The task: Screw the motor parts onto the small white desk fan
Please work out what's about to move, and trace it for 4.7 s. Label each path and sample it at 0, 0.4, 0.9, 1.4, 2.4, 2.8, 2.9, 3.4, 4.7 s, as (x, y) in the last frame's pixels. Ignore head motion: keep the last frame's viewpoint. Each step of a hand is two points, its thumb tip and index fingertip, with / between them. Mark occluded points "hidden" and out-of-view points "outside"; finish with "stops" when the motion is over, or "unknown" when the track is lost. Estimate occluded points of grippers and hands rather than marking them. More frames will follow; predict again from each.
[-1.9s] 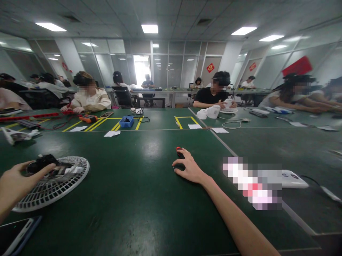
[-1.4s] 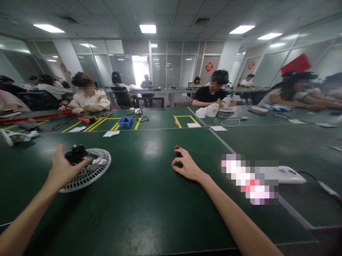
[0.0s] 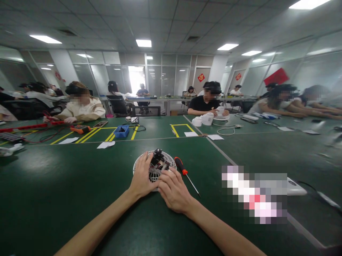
left hand: (159, 176)/(152, 154) (158, 183)/(156, 166) (159, 185)/(165, 183) (158, 186)/(164, 183) (157, 187)/(160, 185) (157, 185)/(157, 184) (157, 185)/(157, 184) (157, 182)/(157, 183) (152, 179)/(155, 174)
right hand: (160, 187)/(156, 186) (163, 186)/(156, 186) (166, 184)/(163, 182) (166, 184)/(162, 183) (162, 186)/(156, 184) (160, 188)/(155, 184) (159, 188)/(155, 185) (178, 166)/(174, 164) (185, 159)/(193, 158)

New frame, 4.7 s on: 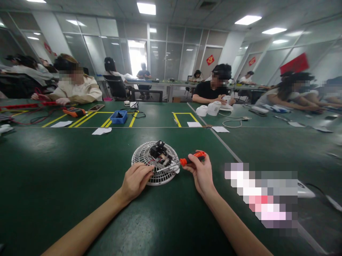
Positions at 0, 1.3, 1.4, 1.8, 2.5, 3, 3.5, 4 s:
red and black screwdriver: (184, 162) (186, 163) (187, 163) (182, 163) (188, 173) (184, 173) (184, 172) (187, 175)
left hand: (151, 172)/(154, 168) (152, 173)/(152, 169) (151, 173)/(153, 169) (147, 168)/(149, 168) (151, 173)/(155, 173) (148, 171)/(152, 170) (150, 163)/(156, 161) (154, 164)/(161, 162)
right hand: (188, 153)/(197, 152) (191, 157)/(204, 153) (192, 156)/(204, 153) (195, 156)/(195, 155) (197, 163)/(200, 175) (196, 183)/(197, 173) (189, 173)/(189, 176) (189, 174)/(190, 184)

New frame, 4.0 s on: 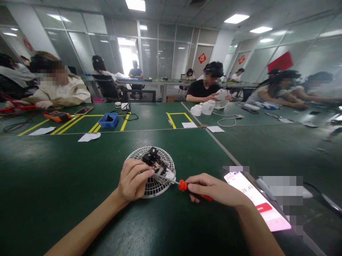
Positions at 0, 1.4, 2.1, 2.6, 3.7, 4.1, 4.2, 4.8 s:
red and black screwdriver: (183, 186) (188, 181) (198, 178) (196, 178) stops
left hand: (146, 175)/(153, 173) (150, 173)/(161, 175) (152, 157)/(156, 149) (156, 164)/(156, 148) (155, 164)/(153, 149) stops
right hand: (185, 186)/(187, 196) (191, 190)/(188, 180) (202, 186)/(198, 179) (201, 186)/(196, 179) stops

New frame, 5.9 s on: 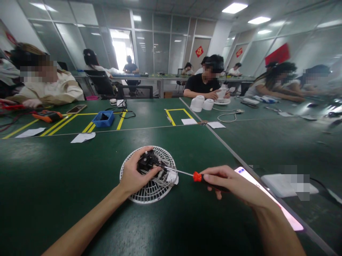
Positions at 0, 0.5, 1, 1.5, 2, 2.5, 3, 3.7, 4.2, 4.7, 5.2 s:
right hand: (199, 175)/(196, 180) (198, 187)/(205, 179) (199, 192)/(206, 180) (195, 186)/(200, 183) (195, 178)/(201, 189) (195, 177)/(201, 187) (199, 188)/(201, 182) (196, 175)/(200, 185) (196, 182)/(201, 178) (195, 187)/(202, 177) (193, 189)/(196, 178)

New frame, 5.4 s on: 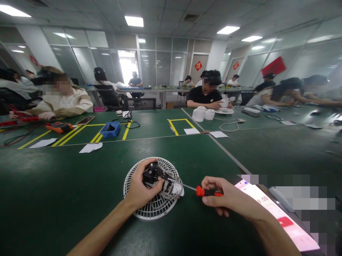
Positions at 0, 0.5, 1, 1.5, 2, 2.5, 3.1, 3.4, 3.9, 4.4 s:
left hand: (160, 178)/(156, 160) (161, 178)/(155, 160) (161, 178)/(154, 160) (161, 178)/(155, 161) (161, 178)/(158, 161) (162, 178)/(158, 161) (161, 177)/(156, 160) (161, 177)/(156, 160) (154, 171)/(155, 160) (158, 177)/(156, 160)
right hand: (199, 199)/(203, 192) (199, 188)/(201, 202) (205, 206)/(199, 184) (203, 189)/(206, 183) (203, 186)/(208, 187) (202, 177)/(205, 189) (202, 188)/(206, 186) (204, 177)/(199, 186) (204, 192)/(205, 184) (202, 182)/(199, 185)

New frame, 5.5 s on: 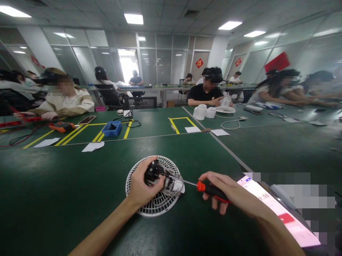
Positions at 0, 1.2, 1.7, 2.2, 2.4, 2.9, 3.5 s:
right hand: (203, 176)/(200, 182) (202, 183)/(205, 181) (203, 177)/(201, 187) (204, 184)/(204, 181) (203, 177)/(201, 188) (204, 191)/(206, 184) (204, 185)/(204, 183)

